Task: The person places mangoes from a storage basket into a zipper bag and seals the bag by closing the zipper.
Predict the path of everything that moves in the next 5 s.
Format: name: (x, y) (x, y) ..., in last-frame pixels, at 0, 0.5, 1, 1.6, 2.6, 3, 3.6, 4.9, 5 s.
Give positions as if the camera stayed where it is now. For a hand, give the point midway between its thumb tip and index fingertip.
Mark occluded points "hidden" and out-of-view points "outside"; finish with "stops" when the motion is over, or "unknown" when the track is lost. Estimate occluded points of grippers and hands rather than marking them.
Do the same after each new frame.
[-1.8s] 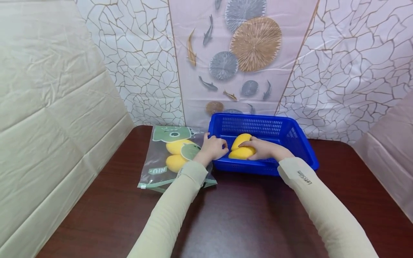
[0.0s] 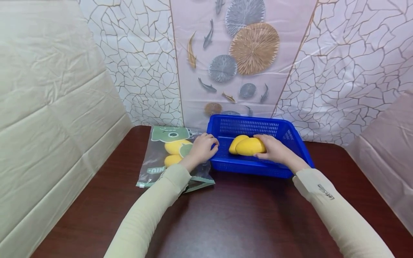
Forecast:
yellow mango: (250, 147) (253, 149) (255, 149) (257, 149) (259, 156) (258, 159) (249, 171) (222, 192) (221, 192)
left hand: (221, 145) (217, 147) (215, 150) (209, 154) (190, 166) (183, 169) (177, 174) (163, 183) (163, 183)
right hand: (257, 145) (259, 148) (263, 149) (265, 150) (267, 156) (265, 160) (256, 171) (230, 192) (229, 192)

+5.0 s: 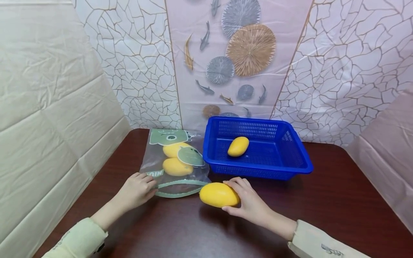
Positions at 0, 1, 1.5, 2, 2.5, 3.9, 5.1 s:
yellow mango: (219, 195) (205, 200) (200, 195) (199, 193) (195, 195) (178, 187) (180, 180)
left hand: (160, 186) (159, 187) (158, 186) (160, 185) (160, 185) (168, 180) (166, 180)
right hand: (227, 194) (212, 199) (204, 196) (204, 195) (203, 195) (185, 189) (182, 187)

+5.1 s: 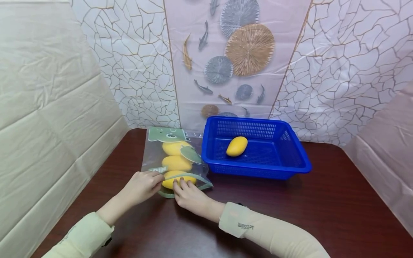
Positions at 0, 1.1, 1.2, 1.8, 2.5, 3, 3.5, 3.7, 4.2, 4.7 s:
yellow mango: (179, 180) (176, 170) stops
left hand: (165, 180) (162, 183) (161, 183) (162, 185) (166, 182) (179, 171) (199, 165) (203, 162) (218, 149) (225, 146)
right hand: (181, 187) (177, 182) (178, 184) (181, 202) (195, 190) (207, 180) (220, 164) (224, 159) (232, 147) (239, 141)

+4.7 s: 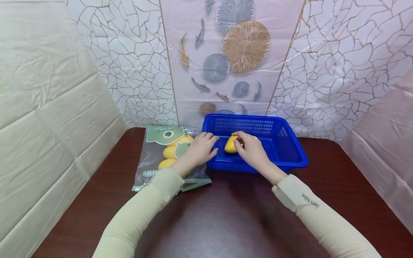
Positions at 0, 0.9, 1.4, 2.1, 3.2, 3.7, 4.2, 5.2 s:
right hand: (236, 137) (244, 133) (243, 133) (242, 134) (238, 136) (239, 138) (240, 140) (246, 140)

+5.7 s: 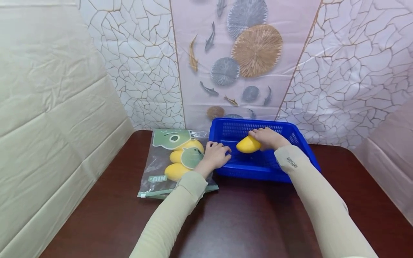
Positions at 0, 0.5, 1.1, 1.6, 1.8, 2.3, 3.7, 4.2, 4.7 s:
yellow mango: (250, 144) (255, 142) (255, 144) (255, 144) (254, 145) (256, 146) (257, 154) (254, 156) (245, 165)
left hand: (234, 153) (233, 153) (234, 153) (235, 152) (234, 152) (233, 150) (218, 165) (207, 174) (194, 182)
right hand: (258, 143) (263, 142) (263, 144) (261, 146) (259, 145) (260, 146) (262, 151) (258, 154) (249, 164)

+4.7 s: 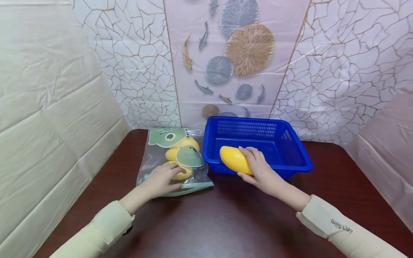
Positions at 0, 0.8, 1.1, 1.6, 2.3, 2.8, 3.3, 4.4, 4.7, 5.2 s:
yellow mango: (237, 161) (228, 174) (224, 180) (220, 181) (216, 184) (207, 191) (197, 195) (184, 194) (182, 192) (177, 186)
left hand: (189, 179) (176, 183) (172, 186) (167, 189) (167, 184) (167, 179) (171, 172) stops
right hand: (243, 160) (233, 174) (230, 179) (225, 181) (221, 183) (213, 190) (199, 198) (184, 195) (183, 194) (181, 192)

